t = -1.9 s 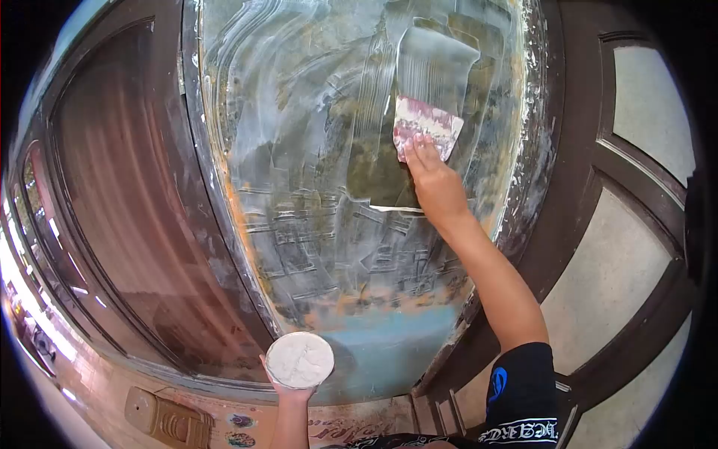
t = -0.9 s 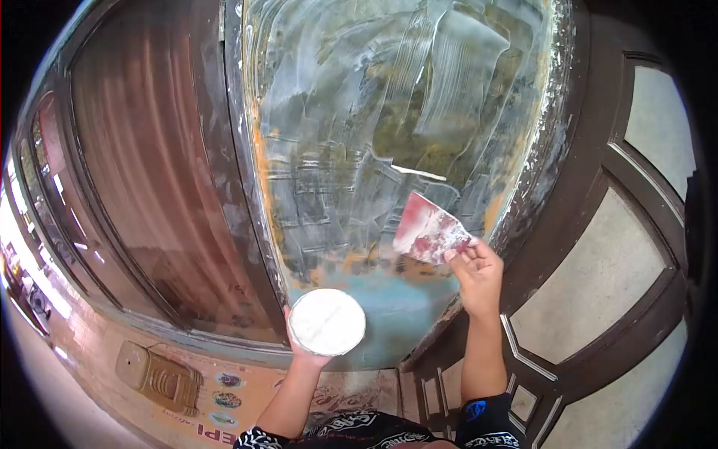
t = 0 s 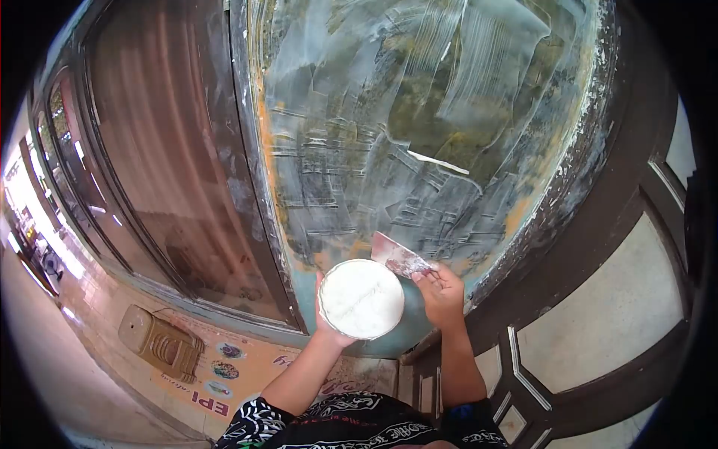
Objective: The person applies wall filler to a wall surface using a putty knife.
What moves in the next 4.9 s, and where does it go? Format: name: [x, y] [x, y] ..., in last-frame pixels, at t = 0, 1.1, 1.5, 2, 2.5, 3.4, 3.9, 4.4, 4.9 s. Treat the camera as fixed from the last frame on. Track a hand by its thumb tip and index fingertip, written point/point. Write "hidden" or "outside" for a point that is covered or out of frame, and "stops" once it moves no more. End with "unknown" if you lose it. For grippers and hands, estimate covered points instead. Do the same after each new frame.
red putty knife with white smears: [399, 257] [416, 278] [438, 268] [398, 293] [428, 257] [413, 270] [402, 280] [370, 284] [367, 289]
round tub of white filler: [361, 299] [358, 299] [359, 299] [362, 299] [363, 302] [351, 307] [364, 310] stops
left hand: [317, 275]/[365, 265] [314, 276]/[358, 265] [317, 275]/[362, 266] [320, 271]/[369, 264] [321, 277]/[367, 268] [310, 287]/[352, 278] [323, 284]/[367, 274] [323, 284]/[369, 272] [326, 279]/[369, 267]
right hand: [416, 276]/[415, 263] [430, 287]/[429, 283] [454, 282]/[452, 279] [428, 311]/[417, 304] [453, 263]/[459, 252] [442, 274]/[443, 264] [417, 268]/[414, 255] [381, 270]/[373, 260] [366, 271]/[358, 260]

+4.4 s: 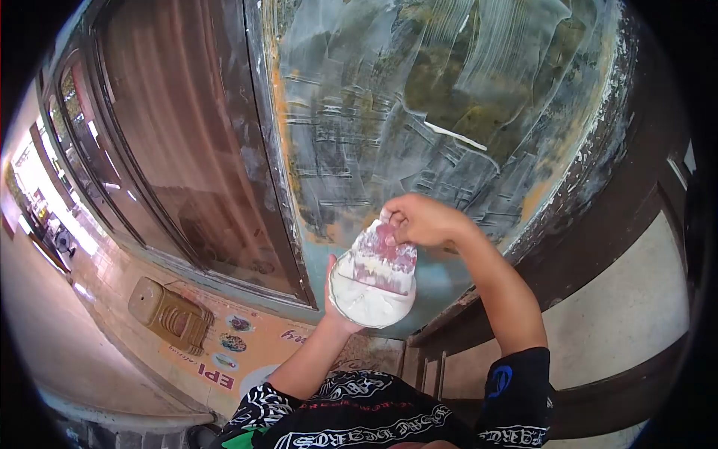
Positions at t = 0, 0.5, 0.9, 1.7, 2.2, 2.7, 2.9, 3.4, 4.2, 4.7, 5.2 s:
red putty knife with white smears: [380, 257] [376, 261] [376, 259] [444, 174] [519, 64] [475, 108] [467, 105] [473, 83] [452, 143] [436, 144] [436, 158]
round tub of white filler: [372, 288] [376, 285] [377, 285] [395, 259] [403, 271] [387, 272] [385, 274] [374, 268] [368, 261] [361, 266] [361, 267]
left hand: [332, 255]/[380, 245] [335, 249]/[380, 239] [338, 248]/[378, 236] [349, 229]/[402, 222] [359, 239]/[412, 235] [342, 243]/[394, 236] [341, 246]/[393, 240] [330, 242]/[379, 234] [323, 238]/[374, 228] [315, 246]/[363, 233] [314, 246]/[359, 233]
right hand: [392, 243]/[385, 232] [376, 243]/[369, 230] [371, 241]/[366, 227] [459, 154]/[456, 143] [540, 50]/[543, 41] [501, 94]/[501, 81] [491, 88]/[489, 80] [495, 72]/[497, 62] [476, 130]/[477, 120] [459, 121]/[460, 113] [460, 146]/[459, 140]

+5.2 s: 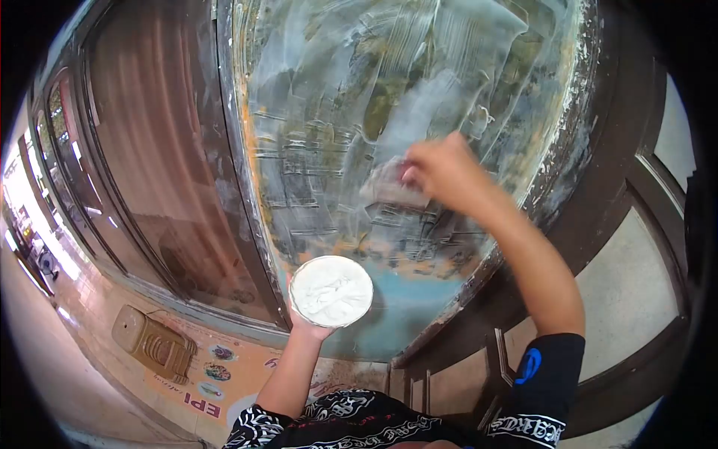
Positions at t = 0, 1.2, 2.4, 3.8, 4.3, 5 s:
red putty knife with white smears: [394, 185] [417, 212] [408, 237] [421, 234] [418, 264] [421, 216]
round tub of white filler: [331, 292] [334, 295] [317, 293] [321, 292] [309, 293] [305, 292]
left hand: [286, 274]/[328, 260] [291, 276]/[334, 264] [272, 281]/[313, 266] [277, 275]/[315, 260] [263, 280]/[304, 264] [260, 280]/[299, 262]
right hand: [417, 172]/[415, 166] [431, 206]/[435, 198] [422, 231]/[424, 227] [439, 227]/[441, 227] [435, 252]/[435, 249] [424, 253]/[424, 249]

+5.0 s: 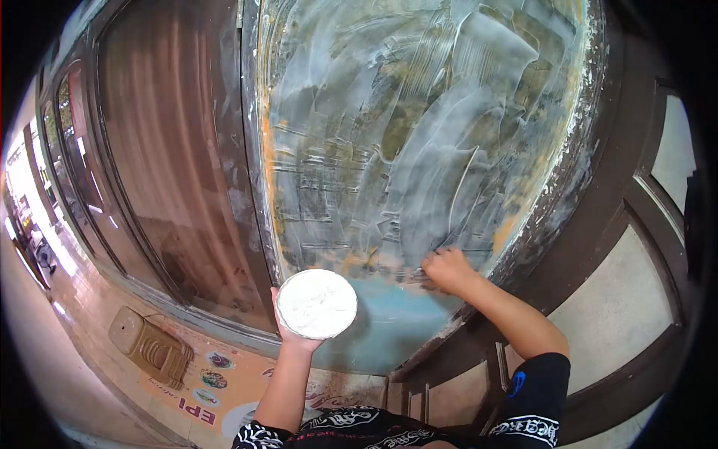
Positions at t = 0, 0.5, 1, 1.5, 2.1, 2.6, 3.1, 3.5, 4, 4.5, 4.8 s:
red putty knife with white smears: [432, 234] [436, 188] [540, 108] [487, 155] [444, 196] [440, 215] [542, 109] [437, 219] [441, 239] [456, 178] [453, 168]
round tub of white filler: [316, 304] [314, 301] [319, 301] [328, 300] [337, 300] [334, 301] [330, 302] [328, 302] [314, 302] stops
left hand: [272, 290]/[310, 275] [270, 287]/[308, 271] [274, 285]/[314, 271] [285, 282]/[324, 269] [290, 283]/[328, 267] [290, 287]/[327, 272] [286, 289]/[325, 273] [285, 288]/[324, 274] [270, 290]/[310, 275] stops
right hand: [431, 269]/[431, 265] [463, 183]/[468, 175] [562, 111]/[563, 113] [512, 142]/[507, 137] [461, 184]/[462, 181] [461, 206]/[465, 196] [561, 114]/[564, 114] [455, 212]/[453, 207] [459, 228]/[460, 221] [492, 164]/[494, 156] [482, 146]/[483, 142]

